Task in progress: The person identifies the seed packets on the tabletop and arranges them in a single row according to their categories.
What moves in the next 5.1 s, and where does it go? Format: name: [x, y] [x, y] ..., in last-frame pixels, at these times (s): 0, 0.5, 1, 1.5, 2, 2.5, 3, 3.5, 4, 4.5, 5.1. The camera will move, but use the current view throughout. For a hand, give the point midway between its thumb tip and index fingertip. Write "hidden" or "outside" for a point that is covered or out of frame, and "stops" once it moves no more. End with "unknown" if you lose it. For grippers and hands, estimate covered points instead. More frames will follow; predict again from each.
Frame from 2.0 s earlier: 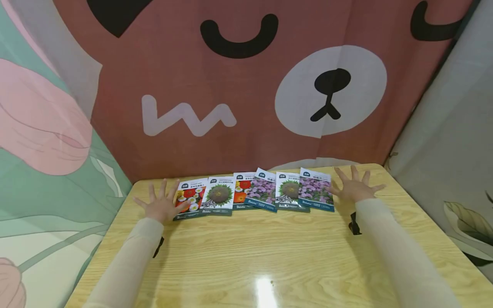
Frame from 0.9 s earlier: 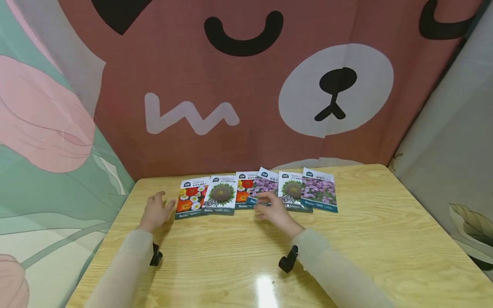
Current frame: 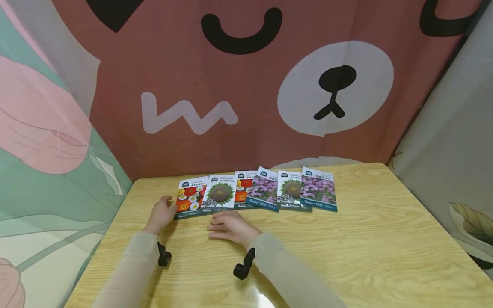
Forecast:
red poppy seed packet: [191, 197] [191, 197] [192, 197] [187, 198] [181, 202] [174, 205] [183, 211] [196, 216] [194, 232] [188, 243] [187, 246]
left hand: [174, 202] [177, 203] [177, 204] [172, 207] [169, 207] [165, 213] [172, 220] [181, 225] [178, 232] [172, 238] [174, 242]
right hand: [214, 219] [208, 218] [205, 217] [204, 218] [203, 221] [204, 222] [206, 221] [217, 219] [215, 238] [207, 248] [207, 251]

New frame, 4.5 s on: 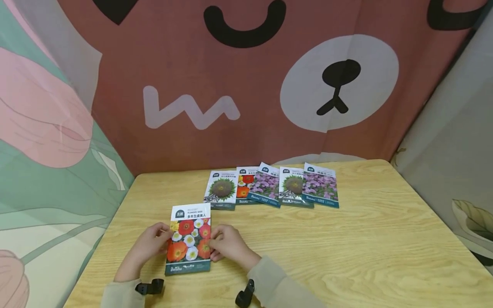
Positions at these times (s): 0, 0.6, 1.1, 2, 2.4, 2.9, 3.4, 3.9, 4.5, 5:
left hand: [174, 233] [176, 237] [177, 238] [177, 238] [178, 236] [185, 226] [216, 207] [245, 203] [248, 202] [243, 196]
right hand: [209, 243] [208, 246] [208, 248] [208, 246] [209, 245] [223, 230] [245, 211] [257, 208] stops

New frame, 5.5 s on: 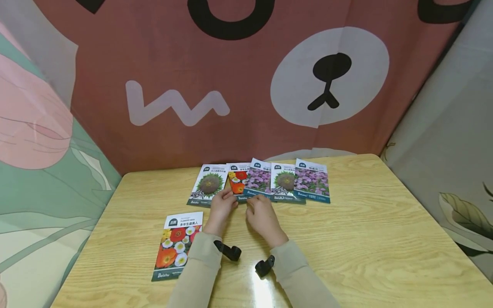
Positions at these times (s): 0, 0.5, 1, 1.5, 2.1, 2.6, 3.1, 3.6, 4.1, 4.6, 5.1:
red poppy seed packet: [238, 181] [238, 181] [233, 180] [229, 184] [236, 195] [240, 211] [232, 226] [225, 235] [223, 239] stops
left hand: [235, 193] [233, 191] [225, 190] [220, 194] [219, 204] [221, 218] [216, 222] [207, 229] [203, 234] stops
right hand: [249, 204] [250, 202] [249, 202] [246, 204] [254, 195] [264, 188] [252, 201] [245, 209] [242, 212] stops

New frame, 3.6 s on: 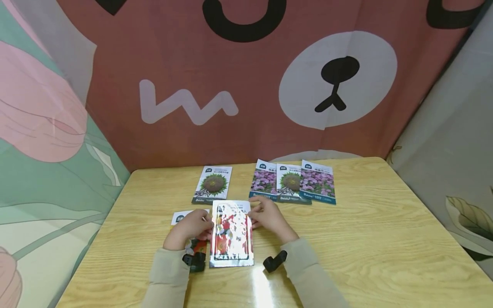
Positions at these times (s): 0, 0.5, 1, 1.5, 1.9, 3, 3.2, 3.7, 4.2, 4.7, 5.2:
left hand: [214, 226] [210, 231] [209, 232] [210, 233] [211, 233] [198, 191] [184, 189] [180, 190] [190, 189] [196, 190] [195, 191]
right hand: [251, 208] [248, 211] [246, 211] [244, 212] [245, 213] [246, 198] [244, 194] [243, 188] [234, 188] stops

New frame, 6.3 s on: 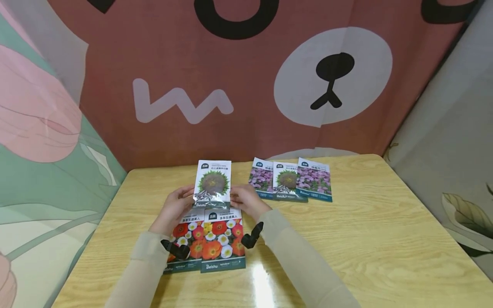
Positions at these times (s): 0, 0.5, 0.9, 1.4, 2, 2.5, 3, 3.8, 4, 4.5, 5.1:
sunflower seed packet: [213, 184] [220, 186] [229, 188] [240, 195] [249, 207] [254, 210] [264, 220] [267, 231] stops
left hand: [196, 192] [203, 193] [212, 194] [221, 200] [231, 208] [237, 212] [247, 224] [249, 231] [248, 231] [246, 234] [246, 236]
right hand: [232, 187] [239, 190] [248, 191] [259, 193] [269, 200] [273, 195] [281, 193] [280, 205] stops

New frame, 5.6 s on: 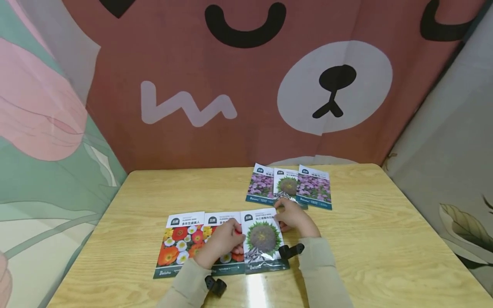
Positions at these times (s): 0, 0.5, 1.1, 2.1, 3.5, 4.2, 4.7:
left hand: [246, 237] [246, 237] [248, 233] [267, 193] [276, 192] [281, 194] [276, 195]
right hand: [276, 212] [275, 213] [285, 204] [296, 198] [294, 199] [299, 197] [299, 194]

